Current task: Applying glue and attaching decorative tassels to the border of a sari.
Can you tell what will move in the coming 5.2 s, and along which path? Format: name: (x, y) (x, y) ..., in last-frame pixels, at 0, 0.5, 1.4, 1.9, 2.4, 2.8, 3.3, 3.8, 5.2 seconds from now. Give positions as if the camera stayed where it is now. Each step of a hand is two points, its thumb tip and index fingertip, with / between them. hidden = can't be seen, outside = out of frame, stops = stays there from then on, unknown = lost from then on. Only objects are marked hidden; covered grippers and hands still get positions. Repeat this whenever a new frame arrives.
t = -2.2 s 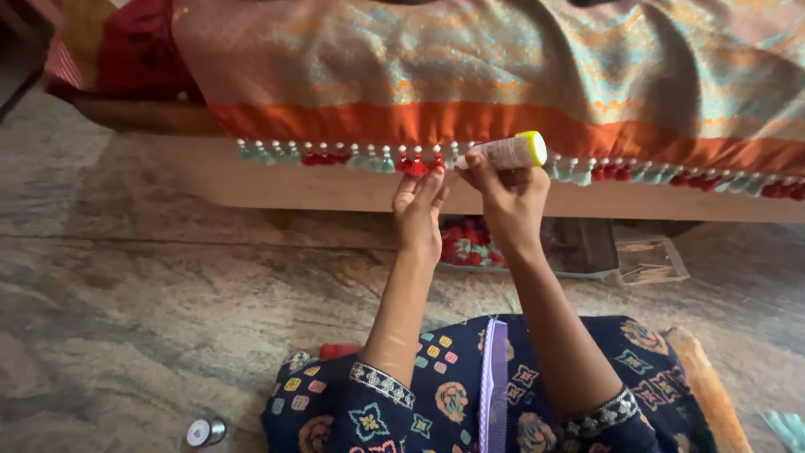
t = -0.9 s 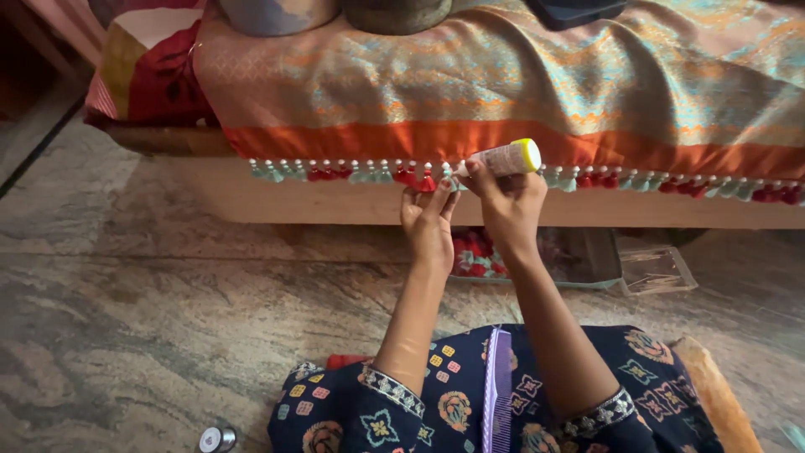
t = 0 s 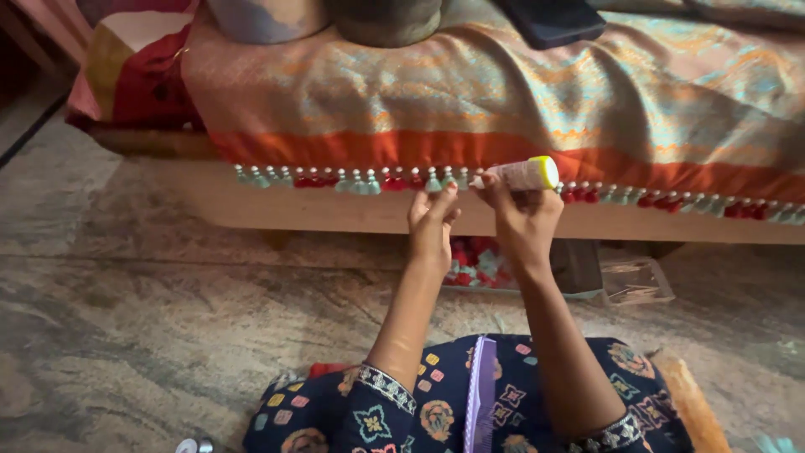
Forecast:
white glue bottle with yellow base: (521, 175) (506, 174) (518, 172) (516, 175) (555, 180) (537, 171) (553, 177) stops
left hand: (450, 188)/(443, 182) (455, 194)/(451, 187) (455, 192)/(451, 184) (459, 192)/(456, 186) (476, 189)/(472, 179) (483, 189)/(480, 178) (488, 192)/(486, 176) (491, 192)/(464, 189) (496, 189)/(494, 181)
right hand: (494, 176)/(491, 171) (476, 178)/(476, 175) (492, 171)/(490, 168) (484, 177)/(486, 172) (526, 176)/(526, 172) (509, 171)/(509, 167) (523, 175)/(523, 169) stops

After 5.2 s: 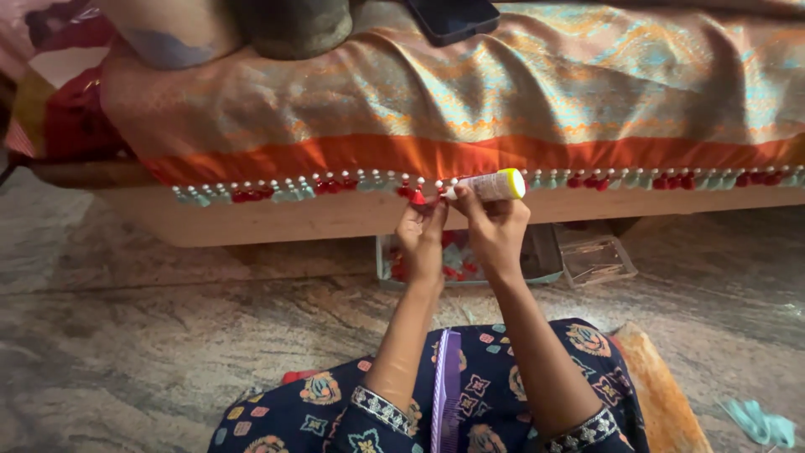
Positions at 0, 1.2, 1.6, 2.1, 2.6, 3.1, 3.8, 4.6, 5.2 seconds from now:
white glue bottle with yellow base: (489, 186) (501, 187) (498, 188) (544, 184) (500, 186) (506, 192) (522, 189) (530, 196) (528, 197)
left hand: (442, 202)/(439, 194) (454, 205)/(427, 199) (452, 204)/(423, 199) (455, 198)/(450, 192) (453, 202)/(452, 191) (453, 203)/(448, 195) (463, 206)/(436, 197) (458, 212)/(435, 206) (457, 209)/(456, 200)
right hand: (464, 188)/(463, 184) (475, 189)/(475, 182) (473, 189)/(473, 184) (530, 179)/(521, 179) (475, 188)/(473, 183) (473, 193)/(475, 187) (497, 187)/(494, 183) (501, 192)/(500, 187) (502, 192)/(499, 189)

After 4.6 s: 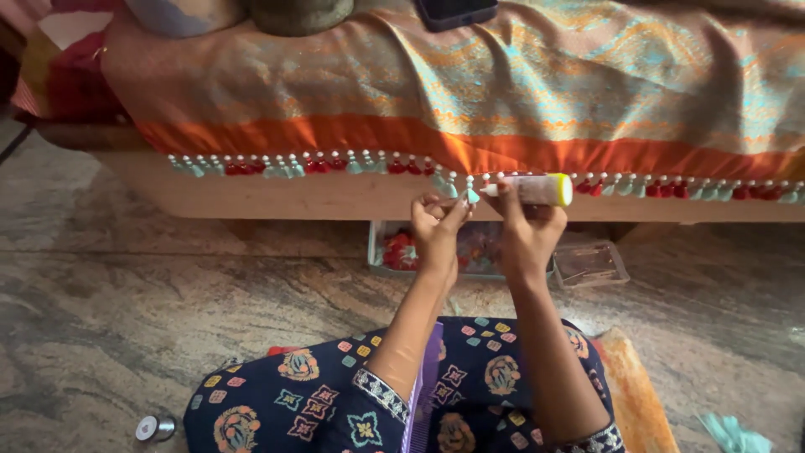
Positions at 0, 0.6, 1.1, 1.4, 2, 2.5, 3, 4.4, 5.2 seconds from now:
white glue bottle with yellow base: (533, 190) (531, 190) (521, 188) (525, 190) (538, 188) (532, 184) (557, 196) (571, 205) (550, 197)
left hand: (462, 202)/(440, 194) (462, 199)/(461, 190) (469, 201)/(469, 189) (470, 199)/(468, 190) (477, 197)/(451, 178) (481, 197)/(455, 180) (489, 203)/(486, 196) (496, 208)/(479, 190) (503, 208)/(484, 192)
right hand: (506, 183)/(505, 179) (506, 183)/(504, 181) (498, 183)/(496, 180) (500, 186)/(500, 181) (513, 183)/(511, 181) (507, 179)/(505, 181) (535, 190)/(536, 187) (547, 200)/(547, 196) (524, 192)/(525, 190)

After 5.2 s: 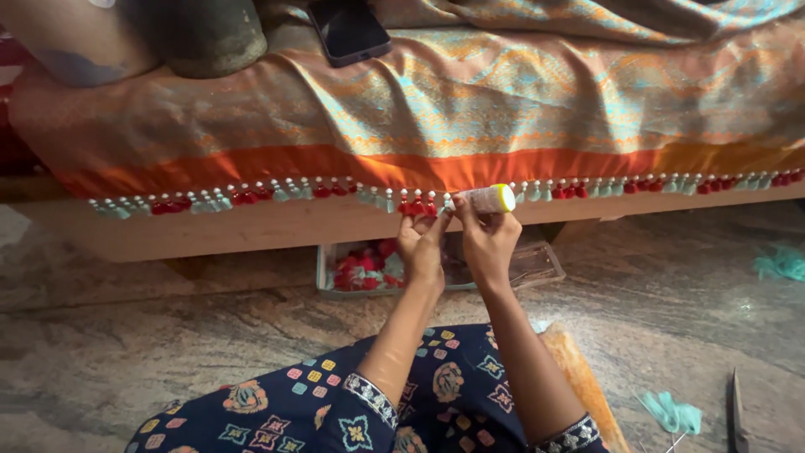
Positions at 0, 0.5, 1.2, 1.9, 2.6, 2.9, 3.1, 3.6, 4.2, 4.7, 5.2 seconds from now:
white glue bottle with yellow base: (485, 200) (510, 204) (502, 206) (526, 206) (530, 208) (532, 209) (539, 212) (550, 209) (509, 195) (513, 188) (531, 188)
left hand: (447, 214)/(428, 201) (444, 206)/(438, 202) (463, 215)/(462, 203) (470, 211)/(469, 204) (481, 216)/(479, 218) (481, 217)/(478, 224) (482, 216)/(480, 210) (441, 207)/(447, 201) (410, 210)/(453, 190) (423, 206)/(449, 183) (421, 207)/(446, 185)
right hand: (462, 198)/(463, 196) (488, 200)/(489, 196) (475, 203)/(476, 200) (504, 201)/(504, 196) (505, 202)/(501, 200) (508, 202)/(504, 201) (514, 203)/(515, 197) (525, 206)/(524, 204) (480, 200)/(479, 187) (482, 190)/(475, 182) (500, 187)/(490, 181)

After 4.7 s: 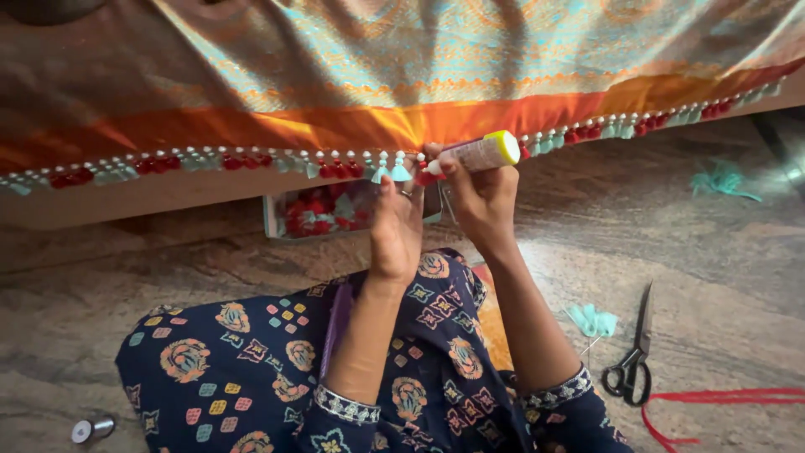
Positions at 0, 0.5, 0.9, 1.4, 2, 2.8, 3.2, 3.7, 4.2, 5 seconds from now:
white glue bottle with yellow base: (479, 154) (499, 152) (500, 157) (544, 156) (521, 157) (535, 164) (561, 161) (542, 162) (555, 160) (577, 168)
left hand: (381, 182)/(409, 152) (379, 182)/(405, 154) (373, 178)/(408, 153) (383, 171)/(422, 147) (402, 183)/(447, 158) (405, 182)/(447, 160) (402, 184)/(436, 160) (408, 183)/(447, 160) (408, 183)/(452, 160) (421, 183)/(448, 159)
right hand: (445, 158)/(437, 148) (465, 152)/(454, 146) (469, 158)/(461, 148) (515, 154)/(500, 147) (488, 162)/(480, 154) (502, 168)/(501, 155) (527, 161)/(519, 153) (513, 163)/(506, 158) (523, 160)/(511, 157) (540, 165)/(530, 161)

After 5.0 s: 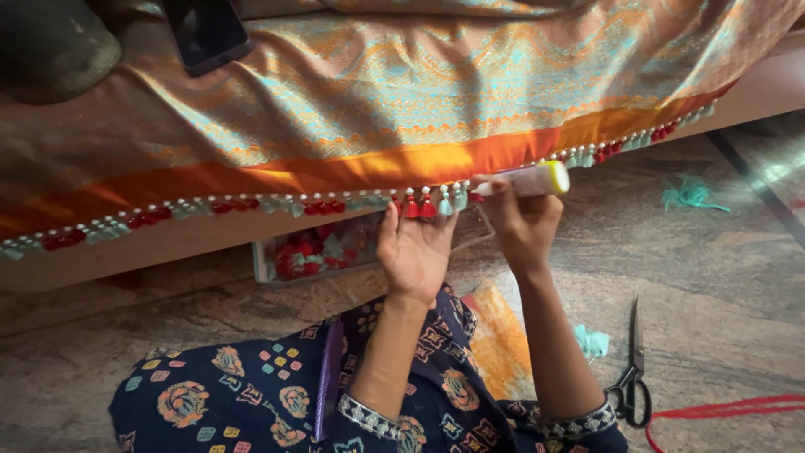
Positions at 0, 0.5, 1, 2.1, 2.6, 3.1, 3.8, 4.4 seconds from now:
white glue bottle with yellow base: (528, 181) (566, 169) (510, 165) (531, 169) (524, 176) (556, 169) (561, 174) (577, 173)
left hand: (387, 206)/(411, 182) (418, 193)/(451, 171) (460, 202)/(457, 182) (475, 205)/(464, 184) (478, 206)/(467, 187) (480, 206)/(480, 189) (481, 210)/(474, 190) (504, 210)/(498, 190)
right hand: (495, 181)/(486, 178) (545, 168)/(530, 166) (483, 170)/(472, 170) (503, 173)/(494, 169) (491, 183)/(483, 175) (524, 173)/(516, 168) (526, 179)/(525, 173) (544, 182)/(535, 177)

